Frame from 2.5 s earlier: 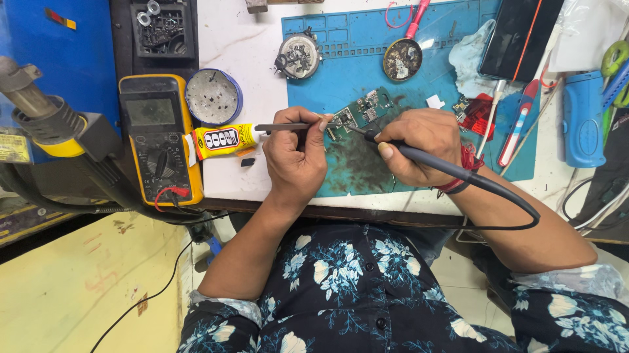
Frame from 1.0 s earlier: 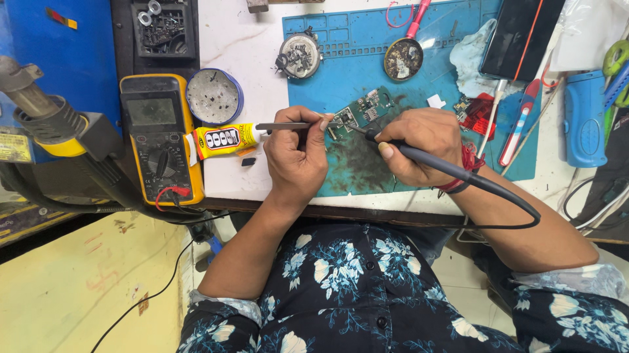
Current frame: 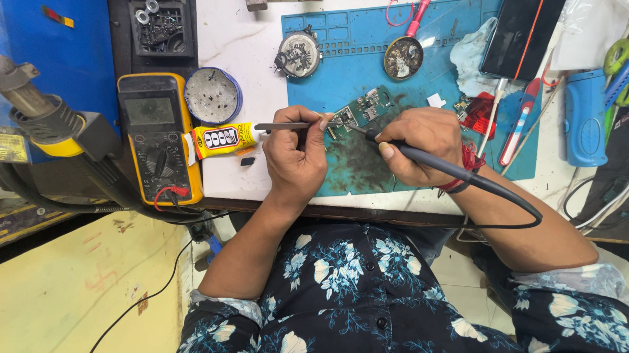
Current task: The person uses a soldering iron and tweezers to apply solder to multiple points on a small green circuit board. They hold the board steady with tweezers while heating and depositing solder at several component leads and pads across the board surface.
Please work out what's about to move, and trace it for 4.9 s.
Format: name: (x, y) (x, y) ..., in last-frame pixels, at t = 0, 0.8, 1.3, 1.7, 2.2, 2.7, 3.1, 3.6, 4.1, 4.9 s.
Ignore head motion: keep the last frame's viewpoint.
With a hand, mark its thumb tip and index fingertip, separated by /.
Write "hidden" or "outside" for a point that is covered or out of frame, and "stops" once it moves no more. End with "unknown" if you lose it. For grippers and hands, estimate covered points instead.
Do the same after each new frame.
soldering iron with dark grey handle: (421, 157) (419, 155) (421, 155) (421, 156) (422, 155) (422, 155) (420, 156) (420, 153) (416, 166) (386, 174)
metal tweezers: (296, 126) (295, 126) (294, 126) (297, 127) (295, 126) (296, 124) (296, 126) (294, 128) (304, 150) (305, 144)
small green circuit board: (358, 112) (358, 112) (358, 112) (358, 112) (358, 112) (358, 112) (358, 112) (358, 112) (362, 138) (351, 127)
left hand: (323, 119)/(313, 117) (323, 120)/(314, 117) (322, 119)/(312, 117) (323, 120)/(315, 117) (323, 119)/(313, 115) (323, 117)/(313, 115) (323, 119)/(313, 117) (321, 122)/(311, 117) (327, 149)/(322, 139) (326, 150)/(324, 136)
right hand: (383, 143)/(387, 138) (380, 142)/(386, 137) (383, 140)/(387, 135) (383, 141)/(387, 136) (382, 142)/(387, 135) (383, 141)/(387, 134) (382, 142)/(386, 137) (387, 138)/(387, 126) (385, 142)/(389, 127) (377, 160)/(371, 138)

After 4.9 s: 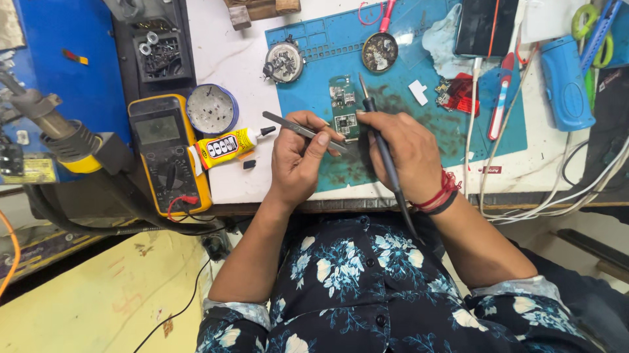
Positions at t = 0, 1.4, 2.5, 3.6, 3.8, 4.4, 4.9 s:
soldering iron with dark grey handle: (382, 147) (401, 155) (398, 154) (399, 155) (400, 154) (397, 149) (373, 134)
left hand: (324, 134)/(321, 122) (320, 122)/(315, 118) (319, 121)/(312, 118) (324, 123)/(320, 117) (318, 121)/(315, 115) stops
right hand: (373, 136)/(363, 114) (374, 136)/(377, 137) (371, 137)/(375, 136) (373, 138)/(376, 136) (374, 137)/(377, 135) (375, 131)/(376, 121) (350, 129)/(357, 103)

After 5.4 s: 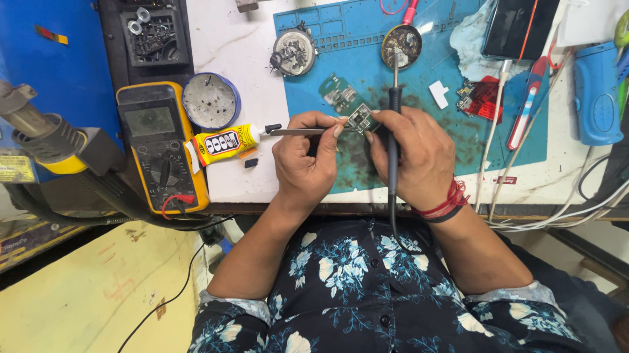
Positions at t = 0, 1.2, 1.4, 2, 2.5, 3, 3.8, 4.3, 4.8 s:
soldering iron with dark grey handle: (393, 145) (422, 158) (421, 157) (424, 156) (435, 153) (428, 154) stops
right hand: (371, 136)/(377, 112) (389, 141)/(394, 134) (389, 140)/(392, 133) (391, 140)/(392, 134) (403, 136)/(404, 132) (395, 138)/(399, 134) stops

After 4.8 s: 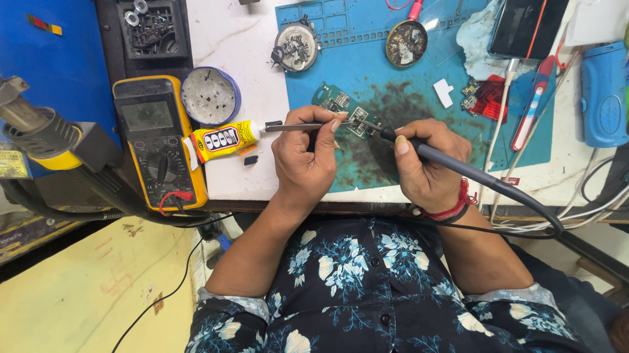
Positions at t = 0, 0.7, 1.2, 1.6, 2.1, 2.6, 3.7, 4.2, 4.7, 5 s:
soldering iron with dark grey handle: (432, 154) (436, 158) (432, 156) (433, 156) (430, 153) (409, 157) (422, 168) stops
right hand: (400, 135)/(402, 133) (402, 138)/(404, 135) (400, 137)/(404, 133) (400, 138)/(403, 134) (401, 134)/(406, 120) (382, 141)/(392, 121) (389, 144)/(395, 140) (388, 145)/(394, 143) (393, 146)/(400, 145) (388, 146)/(395, 143)

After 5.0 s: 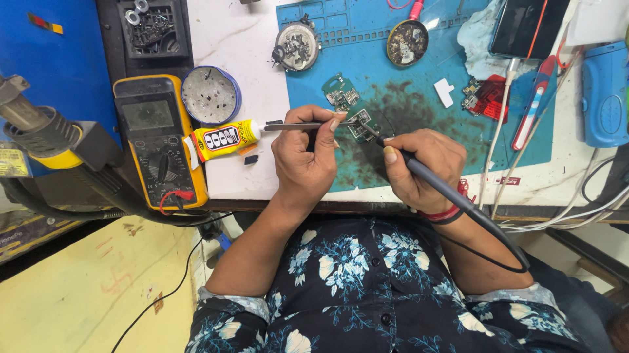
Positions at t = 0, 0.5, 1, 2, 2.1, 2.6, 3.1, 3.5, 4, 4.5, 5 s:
right hand: (387, 146)/(394, 144) (388, 146)/(394, 144) (391, 148)/(405, 136) (386, 144)/(397, 142) (386, 144)/(397, 142) (392, 143)/(400, 144) stops

